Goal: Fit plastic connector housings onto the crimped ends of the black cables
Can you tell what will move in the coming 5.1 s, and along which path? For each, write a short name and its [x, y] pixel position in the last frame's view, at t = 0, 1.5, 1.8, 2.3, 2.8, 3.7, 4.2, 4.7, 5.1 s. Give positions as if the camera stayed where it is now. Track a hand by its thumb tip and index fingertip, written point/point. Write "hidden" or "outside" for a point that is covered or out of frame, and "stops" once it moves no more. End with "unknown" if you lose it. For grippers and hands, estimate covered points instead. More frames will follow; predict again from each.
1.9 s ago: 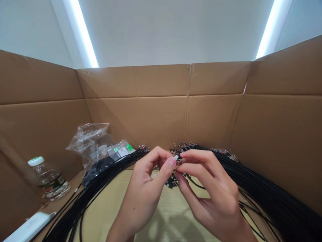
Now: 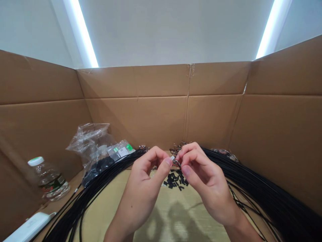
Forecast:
white plastic connector housing: [173, 159] [176, 168] [177, 166] [178, 163] [180, 161] [181, 162] [179, 161] [178, 160] [179, 162]
black cable with white connector: [178, 163] [181, 169] [182, 172] [183, 166] [184, 162] [183, 165] [182, 164] stops
left hand: [172, 156]/[168, 172] [174, 162]/[178, 169] [178, 165]/[177, 177] [175, 162]/[180, 171] [182, 162]/[186, 160] [180, 160]/[181, 170] [180, 159]/[180, 172] [180, 158]/[180, 170] [179, 161]/[180, 173]
right hand: [181, 166]/[182, 172] [191, 166]/[184, 167] [190, 170]/[181, 172] [178, 165]/[174, 173] [185, 159]/[184, 169] [184, 160]/[184, 171] [182, 160]/[182, 172] [180, 159]/[179, 171] [179, 159]/[179, 170]

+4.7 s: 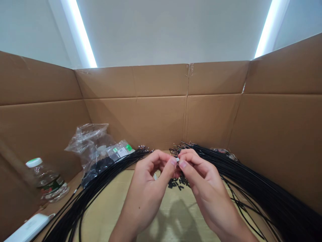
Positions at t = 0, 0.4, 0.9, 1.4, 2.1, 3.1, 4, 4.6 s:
white plastic connector housing: [177, 160] [178, 163] [172, 154] [171, 153] [173, 150] [171, 154] [171, 156] hidden
black cable with white connector: [180, 163] [180, 165] [176, 159] [176, 156] [177, 156] [175, 162] stops
left hand: [179, 158]/[179, 170] [178, 161]/[179, 173] [173, 153]/[175, 160] [172, 154]/[174, 158] [175, 162]/[176, 170] [173, 160]/[173, 167] [171, 156]/[175, 166] [171, 157]/[173, 168]
right hand: [179, 159]/[178, 171] [178, 159]/[178, 170] [175, 162]/[173, 160] [177, 158]/[173, 158] [177, 157]/[178, 154] [176, 162]/[179, 165] [178, 164]/[178, 167] [180, 165]/[178, 169]

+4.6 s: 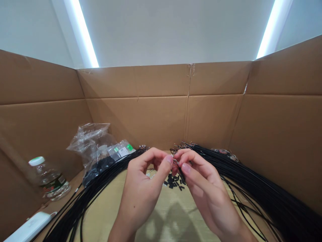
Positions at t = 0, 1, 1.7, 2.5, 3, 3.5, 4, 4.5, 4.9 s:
black cable with white connector: [177, 163] [180, 167] [180, 168] [180, 164] [181, 168] [180, 171] [181, 166] [181, 170] [181, 172]
left hand: [173, 156]/[175, 168] [175, 159]/[176, 177] [176, 159]/[174, 178] [176, 157]/[173, 174] [177, 159]/[174, 177] [180, 160]/[175, 177] [180, 160]/[175, 177] [179, 161]/[175, 178] [181, 162]/[176, 181]
right hand: [183, 164]/[180, 169] [187, 169]/[182, 171] [186, 170]/[180, 169] [184, 164]/[181, 170] [186, 167]/[183, 170] [186, 168]/[183, 171] [183, 165]/[183, 173] [188, 171]/[182, 172] [187, 172]/[179, 173]

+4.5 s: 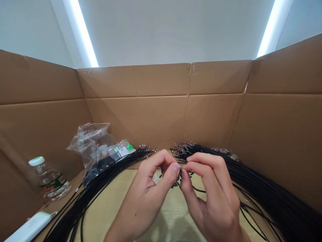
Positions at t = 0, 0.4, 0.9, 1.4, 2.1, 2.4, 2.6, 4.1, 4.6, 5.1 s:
white plastic connector housing: hidden hidden [177, 165] [179, 166] [176, 162] [175, 161] [175, 160] [141, 110] [179, 104] hidden
black cable with white connector: [181, 170] [181, 172] [179, 167] [181, 170] [180, 170] [178, 168] [178, 163] [196, 135] [247, 124] [294, 99]
left hand: [179, 161]/[175, 178] [181, 162]/[176, 181] [177, 160]/[174, 177] [178, 161]/[176, 178] [179, 164]/[177, 180] [177, 162]/[175, 179] [173, 157]/[176, 170] [134, 137]/[136, 135] unknown
right hand: [188, 171]/[182, 172] [187, 172]/[179, 174] [185, 166]/[181, 171] [188, 167]/[184, 171] [186, 170]/[181, 175] [183, 168]/[178, 171] [181, 162]/[177, 165] [211, 154]/[215, 166] [243, 135]/[242, 141] [281, 109]/[268, 115]

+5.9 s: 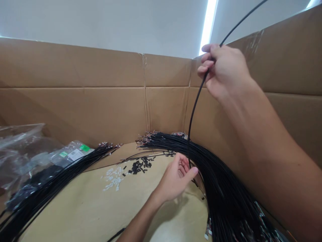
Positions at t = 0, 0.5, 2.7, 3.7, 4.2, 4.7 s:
black cable with white connector: [200, 91] [164, 129] hidden hidden hidden hidden
black cable with bare crimped ends: hidden hidden [158, 155] [142, 149] [132, 143] [133, 147]
left hand: [197, 169]/[189, 168] [157, 174]/[152, 189] unknown
right hand: [210, 52]/[207, 46] [185, 77]/[182, 74] [155, 155]/[157, 157] [155, 149]/[157, 148] [141, 142]/[136, 142] [145, 149]/[143, 151]

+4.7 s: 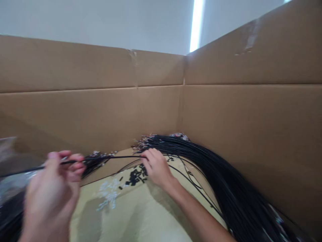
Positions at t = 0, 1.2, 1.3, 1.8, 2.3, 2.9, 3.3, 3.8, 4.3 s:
black cable with bare crimped ends: [126, 157] [132, 136] [134, 137] [142, 133] [142, 133] [144, 133] [144, 133] [143, 135] [139, 137]
smaller bundle of black cables: [15, 208] [15, 208] [15, 208] [15, 208] [15, 208] [15, 208] [15, 208] outside outside
left hand: [61, 150]/[69, 156] outside outside outside [35, 241]/outside outside outside outside outside
right hand: [140, 158]/[139, 160] [126, 144]/[126, 148] [128, 143]/[127, 148] [136, 139]/[134, 146] [135, 137]/[136, 145] [136, 138]/[137, 145] [135, 140]/[137, 145] [134, 141]/[136, 147] [130, 143]/[134, 149]

